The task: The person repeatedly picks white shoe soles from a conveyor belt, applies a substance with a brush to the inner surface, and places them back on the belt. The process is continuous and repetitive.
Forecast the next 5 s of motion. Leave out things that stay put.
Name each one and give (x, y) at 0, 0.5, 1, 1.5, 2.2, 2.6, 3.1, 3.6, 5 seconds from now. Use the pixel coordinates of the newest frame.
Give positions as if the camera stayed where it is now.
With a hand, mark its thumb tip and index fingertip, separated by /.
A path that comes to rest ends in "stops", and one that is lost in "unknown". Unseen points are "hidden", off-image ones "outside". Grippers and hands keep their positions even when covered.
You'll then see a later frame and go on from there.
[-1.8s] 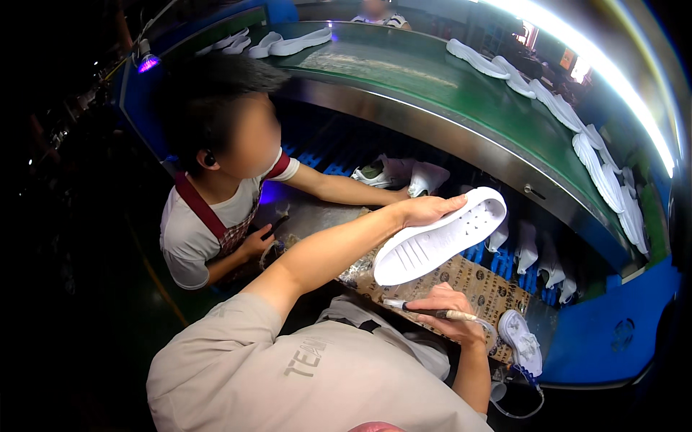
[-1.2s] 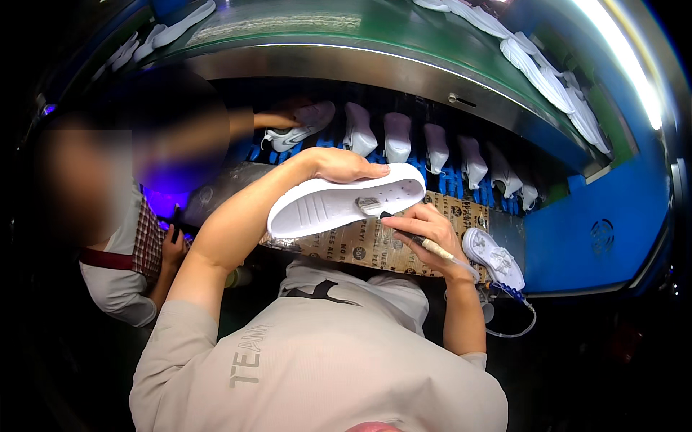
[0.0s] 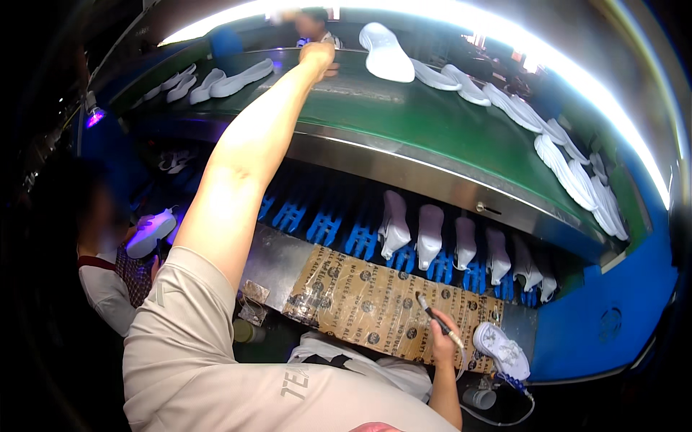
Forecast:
white shoe sole: (241, 79) (231, 76) (272, 94) (344, 310) (358, 298) (346, 261) (373, 263) (365, 286) (516, 148)
black-handled glue brush with tube: (439, 321) (412, 327) (411, 322) (431, 315) (390, 292) (366, 336) (371, 342) (398, 333) (454, 320)
left hand: (331, 42)/(333, 52) (217, 96)/(207, 82) (230, 105)/(229, 97) (328, 262)/(362, 267) (337, 262)/(369, 268) (322, 225)/(366, 236) (389, 224)/(398, 242) (410, 269)/(392, 272) (333, 93)/(321, 81)
right hand: (432, 323)/(434, 311) (406, 329)/(408, 318) (405, 323)/(408, 311) (426, 314)/(427, 306) (374, 299)/(371, 284) (358, 340)/(351, 331) (361, 350)/(353, 337) (387, 338)/(380, 326) (450, 325)/(453, 313)

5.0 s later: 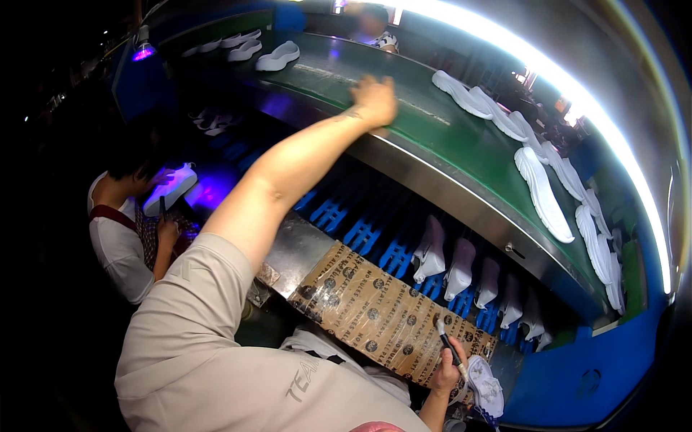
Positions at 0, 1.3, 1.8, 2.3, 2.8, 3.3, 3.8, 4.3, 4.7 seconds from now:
white shoe sole: (278, 56) (352, 303) (369, 320) (366, 299) (385, 266) (396, 288) (367, 302) (358, 293) (433, 227)
black-handled glue brush with tube: (450, 347) (436, 333) (392, 310) (388, 321) (386, 343) (395, 336) (411, 346) (435, 349) (475, 350)
left hand: (390, 97)/(381, 81) (337, 241)/(373, 254) (356, 275)/(387, 288) (352, 254)/(388, 270) (383, 214)/(419, 241) (441, 269)/(424, 278) (425, 297)/(402, 293) (415, 289)/(389, 288) (472, 172)/(485, 209)
right hand: (445, 351)/(450, 340) (431, 334)/(433, 323) (385, 308)/(388, 296) (373, 324)/(371, 313) (371, 356)/(368, 343) (382, 350)/(380, 336) (394, 354)/(391, 341) (420, 353)/(418, 341) (465, 355)/(470, 340)

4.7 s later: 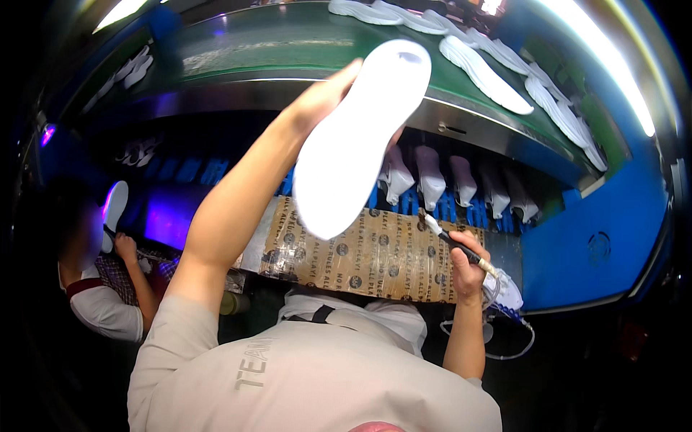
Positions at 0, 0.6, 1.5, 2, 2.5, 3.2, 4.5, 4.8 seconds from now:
white shoe sole: (360, 138) (444, 62) stops
white shoe sole: (138, 71) (138, 71) (163, 63) (268, 187) (336, 260) (334, 247) (357, 235) (351, 239)
black-handled glue brush with tube: (457, 245) (395, 248) (380, 251) (392, 248) (382, 242) (360, 252) (382, 276) (389, 278)
left hand: (364, 67)/(398, 97) (187, 62)/(170, 57) (157, 79)/(139, 79) (209, 150)/(238, 132) (305, 224)/(349, 230) (302, 206)/(344, 206) (381, 203)/(370, 215) (379, 206)/(363, 219)
right hand: (449, 253)/(447, 237) (389, 251)/(389, 242) (375, 253)/(373, 242) (384, 249)/(385, 239) (373, 243)/(371, 230) (344, 264)/(339, 250) (368, 291)/(362, 280) (379, 290)/(372, 278)

